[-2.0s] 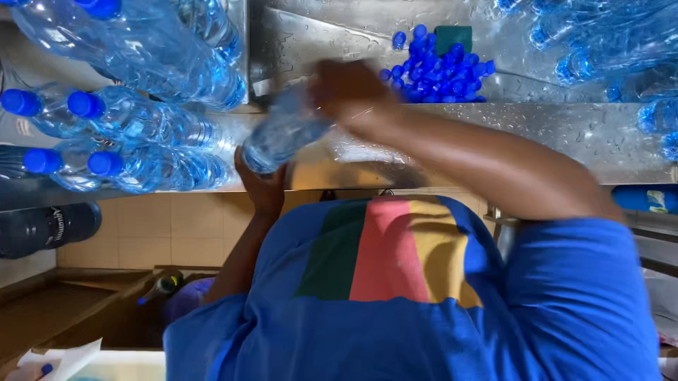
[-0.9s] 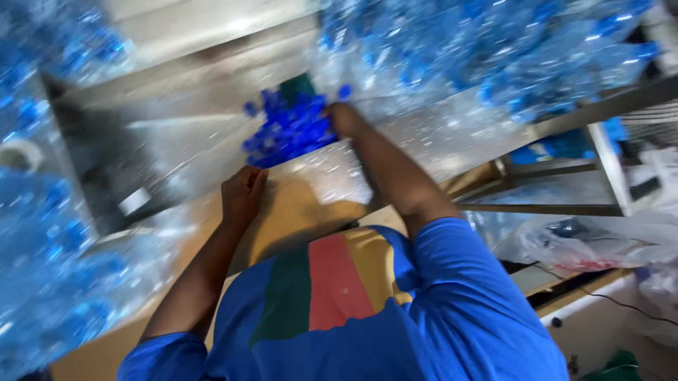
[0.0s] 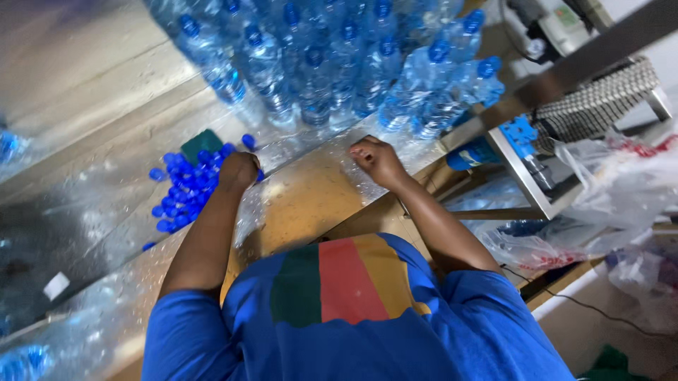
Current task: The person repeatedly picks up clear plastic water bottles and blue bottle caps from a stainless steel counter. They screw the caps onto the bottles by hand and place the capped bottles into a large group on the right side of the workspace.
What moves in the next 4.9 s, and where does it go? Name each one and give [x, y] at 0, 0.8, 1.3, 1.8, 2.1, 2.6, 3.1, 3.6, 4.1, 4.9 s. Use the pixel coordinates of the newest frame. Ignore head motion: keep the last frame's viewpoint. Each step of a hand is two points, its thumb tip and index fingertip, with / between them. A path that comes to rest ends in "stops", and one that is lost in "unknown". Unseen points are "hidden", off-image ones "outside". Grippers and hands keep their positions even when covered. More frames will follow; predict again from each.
clear plastic water bottle: [453, 102] [450, 99] [336, 161] [279, 176] [275, 181] [267, 180] [256, 175] [219, 215] [207, 226] [42, 371]
blue bottle cap: hidden hidden hidden hidden hidden hidden [239, 182] [256, 207] [202, 182] outside
left hand: [263, 156]/[262, 165] [329, 161]/[328, 140] [334, 209]/[315, 140] [299, 194]/[275, 155] [295, 193]/[271, 158] [296, 205]/[264, 163] [267, 202]/[247, 169] [244, 223]/[236, 189] [238, 236]/[217, 198] [48, 342]/outside
right hand: [350, 157]/[345, 152] [477, 72]/[480, 74] [339, 137]/[347, 134] [223, 159]/[224, 153] [217, 155]/[220, 149] [248, 179]/[254, 172] [266, 172]/[251, 153] [238, 186]/[264, 184] [214, 173]/[228, 169] [134, 230]/[152, 222]

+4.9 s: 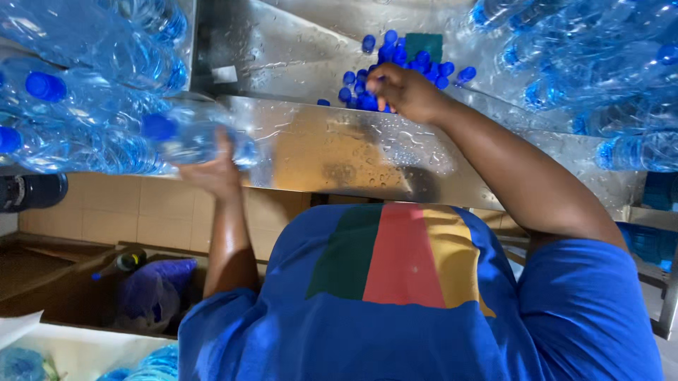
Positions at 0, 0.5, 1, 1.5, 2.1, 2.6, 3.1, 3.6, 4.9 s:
clear plastic water bottle: [201, 143] [138, 162] stops
clear plastic water bottle: hidden hidden hidden [515, 14] [397, 111] [378, 115] [351, 116] [336, 130] [171, 119]
blue bottle cap: [158, 128] [71, 155] stops
blue bottle cap: hidden hidden hidden hidden [479, 106] [466, 110] [432, 104] [414, 104] [109, 95]
left hand: [219, 124]/[153, 142] [187, 158]/[102, 192] [320, 118]/[297, 100] [382, 112]/[370, 100] [348, 111]/[332, 90] [315, 102]/[308, 83] [286, 122]/[284, 105] [293, 168]/[277, 135] [336, 113]/[321, 103]
right hand: [368, 88]/[368, 90] [344, 97]/[326, 92] unknown

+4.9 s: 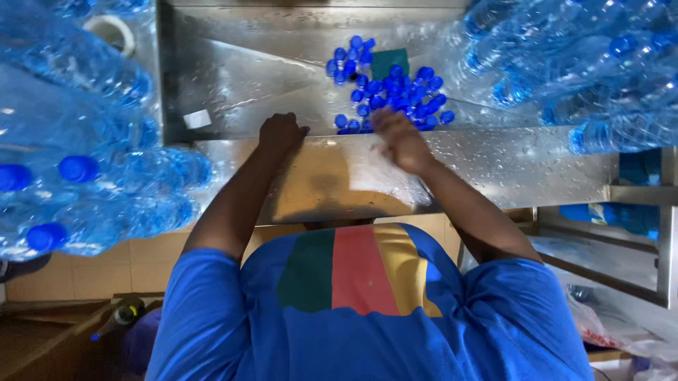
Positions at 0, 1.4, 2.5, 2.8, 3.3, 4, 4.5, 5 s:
clear plastic water bottle: hidden [504, 117] [342, 114] [300, 79] outside outside stops
clear plastic water bottle: hidden hidden hidden hidden hidden hidden [521, 47] [435, 113]
blue bottle cap: hidden hidden [408, 83] [321, 43] outside outside stops
left hand: [312, 132]/[296, 125] [414, 101]/[410, 122] [308, 158]/[287, 120] [315, 119]/[270, 72] [160, 6]/outside [207, 27]/[179, 21] [333, 111]/[313, 92] [359, 89]/[344, 92]
right hand: [363, 154]/[364, 125] [534, 117]/[539, 117] [411, 45]/[411, 73] [314, 50]/[319, 26] [328, 137]/[325, 116] [507, 6]/outside outside [507, 83]/[495, 80]

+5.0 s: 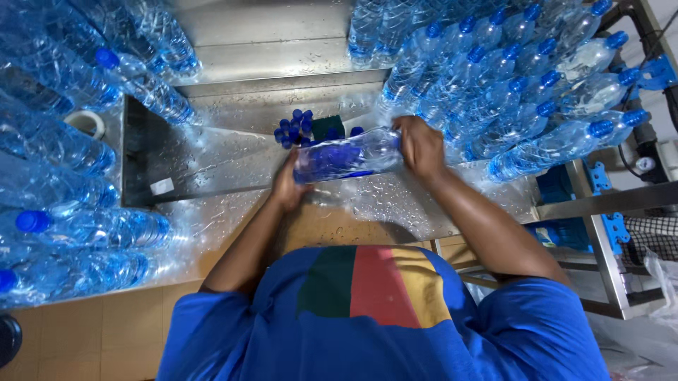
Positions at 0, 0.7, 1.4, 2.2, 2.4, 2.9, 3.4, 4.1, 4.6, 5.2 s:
clear plastic water bottle: [347, 156] [310, 168] [208, 143] [145, 124] stops
clear plastic water bottle: hidden hidden hidden [386, 72] [380, 82] [364, 107] [333, 157] [306, 155] [208, 147] [141, 152]
blue bottle cap: hidden [358, 157] [184, 130] [104, 93] stops
blue bottle cap: hidden hidden hidden hidden hidden hidden [387, 142] [351, 137] [215, 85] [106, 125]
left hand: [294, 146]/[290, 152] [259, 152]/[269, 161] [243, 146]/[201, 136] [159, 147]/[140, 137] [221, 140]/[166, 141] [280, 147]/[296, 156] [287, 144]/[282, 146] [261, 155]/[255, 152] [220, 195]/[172, 183] [206, 165]/[166, 150]
right hand: [401, 128]/[393, 127] [353, 153]/[363, 138] [206, 133]/[223, 126] [397, 58]/[399, 59] unknown

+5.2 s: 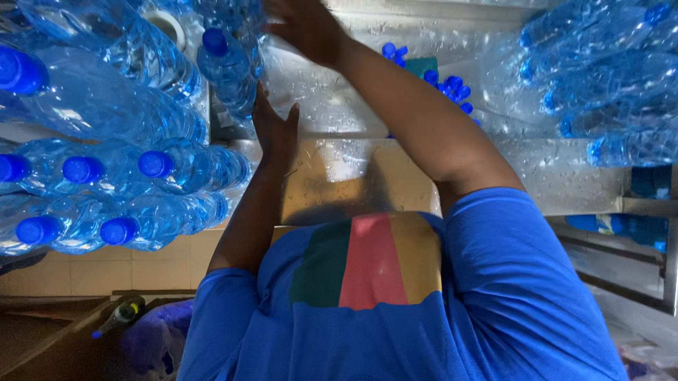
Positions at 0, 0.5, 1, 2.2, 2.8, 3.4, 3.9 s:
clear plastic water bottle: hidden hidden [590, 61] [429, 119] [381, 99] [341, 29] outside
blue bottle cap: hidden hidden hidden [502, 103] [454, 80] hidden hidden
green scouring pad: [421, 68] [442, 66] [453, 63] stops
left hand: [298, 104]/[256, 78] [353, 111]/[328, 89] [441, 111]/[423, 87] [371, 108]/[356, 106] [320, 93]/[316, 93] [324, 58]/[318, 56] [348, 86]/[337, 86]
right hand: [253, 40]/[249, 8] [406, 105]/[398, 96] [637, 4]/outside [504, 78]/[494, 91] [451, 65]/[458, 87] unknown

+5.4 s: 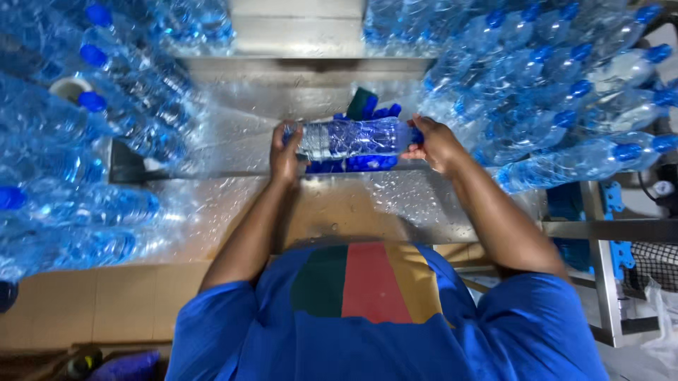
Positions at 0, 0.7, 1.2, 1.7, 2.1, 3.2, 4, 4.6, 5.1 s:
clear plastic water bottle: [350, 139] [281, 137] [240, 94] [182, 60] [176, 57] stops
clear plastic water bottle: hidden hidden hidden hidden hidden [459, 190] [302, 151] [279, 149] [253, 120]
blue bottle cap: [416, 135] [333, 118] [292, 62] [216, 41] [140, 20] [140, 20] [140, 20] [140, 20] hidden
blue bottle cap: hidden hidden hidden hidden hidden [499, 183] [370, 155] [338, 117] [319, 95]
left hand: [299, 127]/[288, 125] [235, 131]/[241, 139] [192, 111]/[196, 103] [149, 55]/[184, 46] [140, 51]/[196, 65] [330, 132]/[347, 149] [259, 147]/[250, 127] [229, 141]/[239, 152] [218, 156]/[198, 118]
right hand: [412, 122]/[405, 121] [318, 126]/[336, 107] [277, 63]/[279, 78] unknown

